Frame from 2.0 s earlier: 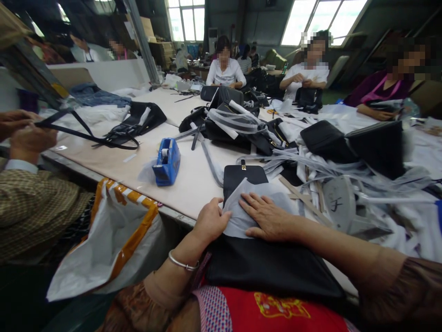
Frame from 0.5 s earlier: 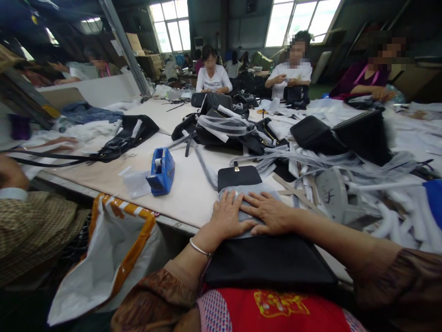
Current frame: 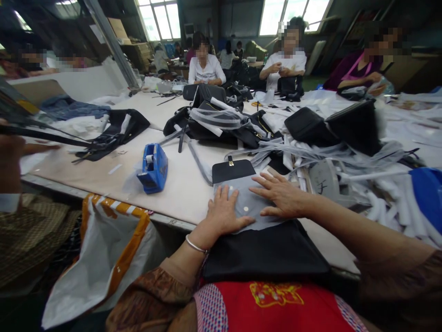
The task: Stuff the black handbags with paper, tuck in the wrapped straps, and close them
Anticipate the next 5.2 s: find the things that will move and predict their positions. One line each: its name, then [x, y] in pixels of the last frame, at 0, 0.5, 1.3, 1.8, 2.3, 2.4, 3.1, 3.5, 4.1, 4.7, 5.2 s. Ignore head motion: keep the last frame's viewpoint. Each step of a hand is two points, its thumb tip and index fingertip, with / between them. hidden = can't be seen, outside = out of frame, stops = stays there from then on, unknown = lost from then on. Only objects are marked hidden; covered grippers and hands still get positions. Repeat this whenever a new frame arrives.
translucent tissue paper sheet: [249, 203] [248, 203] [250, 203] [245, 199] [245, 200] [246, 199] [251, 205] [249, 209] [249, 209] [253, 218] [250, 207]
small white foam roll: hidden hidden hidden hidden [362, 210] [366, 210] [244, 176] [231, 187] [233, 189] [222, 187] [241, 188]
left hand: [254, 221]/[237, 190] [254, 226]/[236, 191] [253, 223]/[236, 192] [246, 217]/[233, 190] [244, 215]/[232, 189] [244, 216]/[233, 189] [254, 225]/[236, 192] [254, 226]/[236, 191] [248, 213]/[228, 188] [263, 215]/[250, 190] [254, 224]/[242, 190]
right hand: [261, 215]/[250, 190] [262, 215]/[252, 191] [251, 208]/[244, 189] [363, 169]/[354, 164] [359, 205]/[370, 209] [364, 205]/[375, 211] [262, 177]/[253, 173] [242, 189]/[239, 188] [240, 194]/[240, 193] [243, 212]/[238, 195] [252, 203]/[244, 187]

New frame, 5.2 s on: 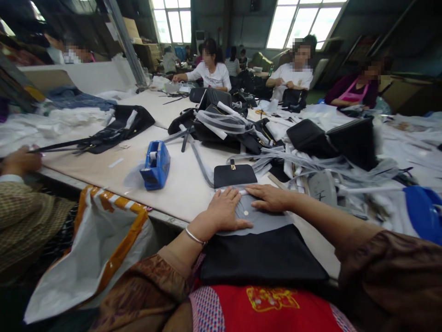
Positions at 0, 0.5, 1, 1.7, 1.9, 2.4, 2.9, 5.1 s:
translucent tissue paper sheet: [250, 210] [252, 210] [252, 210] [252, 210] [253, 210] [252, 210] [246, 222] [253, 222]
left hand: [254, 227]/[243, 193] [253, 226]/[242, 193] [252, 226]/[242, 191] [252, 226]/[242, 193] [252, 227]/[242, 193] [252, 226]/[242, 193] [242, 229]/[243, 200] [233, 211]/[214, 203]
right hand: [252, 206]/[244, 190] [263, 189]/[256, 188] [260, 190]/[255, 191] [249, 181]/[246, 180] [237, 173]/[236, 168] [237, 173]/[244, 173] [248, 207]/[246, 209] [270, 209]/[271, 212]

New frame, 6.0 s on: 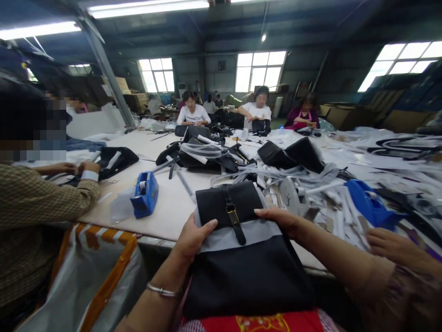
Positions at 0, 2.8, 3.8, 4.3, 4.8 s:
black handbag with gold zipper and wrapped straps: [206, 157] [206, 157] [209, 166] [222, 210] [231, 227]
left hand: [216, 220]/[208, 209] [181, 146]/[178, 148] [199, 160]/[198, 169] unknown
right hand: [255, 215]/[249, 215] [254, 152]/[251, 154] [222, 161]/[219, 162] [235, 184]/[230, 185] [263, 202]/[261, 205]

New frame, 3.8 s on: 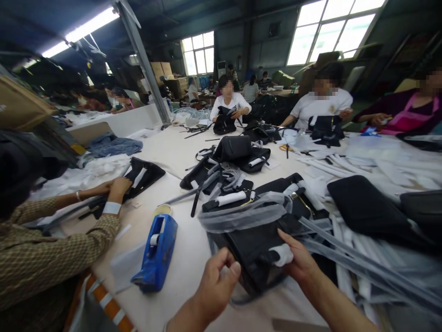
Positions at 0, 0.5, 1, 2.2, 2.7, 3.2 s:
black handbag with gold zipper and wrapped straps: [250, 235] outside outside outside outside outside
right hand: [275, 232]/[269, 228] outside/[297, 331] outside outside unknown

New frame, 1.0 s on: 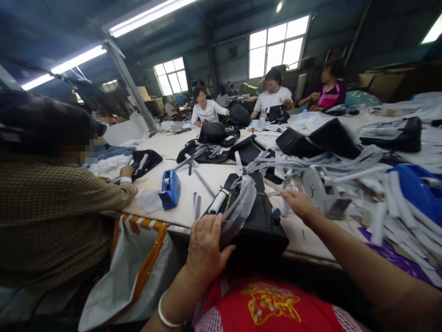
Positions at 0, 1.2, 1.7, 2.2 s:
black handbag with gold zipper and wrapped straps: [246, 217] [245, 212] [261, 224] [258, 220]
left hand: [229, 242]/[223, 217] [221, 188]/[219, 193] [220, 213]/[228, 217] [234, 200]/[235, 207]
right hand: [280, 193]/[278, 195] [287, 201]/[283, 203] unknown

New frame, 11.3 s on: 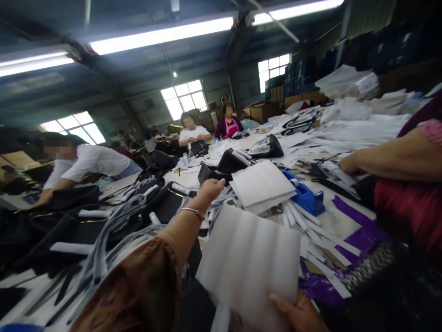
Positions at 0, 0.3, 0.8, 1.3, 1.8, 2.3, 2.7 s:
white foam sheet: [250, 266] [244, 258] [168, 248] outside outside outside outside
left hand: [229, 181]/[227, 188] [206, 238]/[209, 240] outside outside outside outside outside
right hand: [275, 291]/[263, 286] [268, 284]/[261, 273] [183, 257]/[190, 246] outside outside outside outside

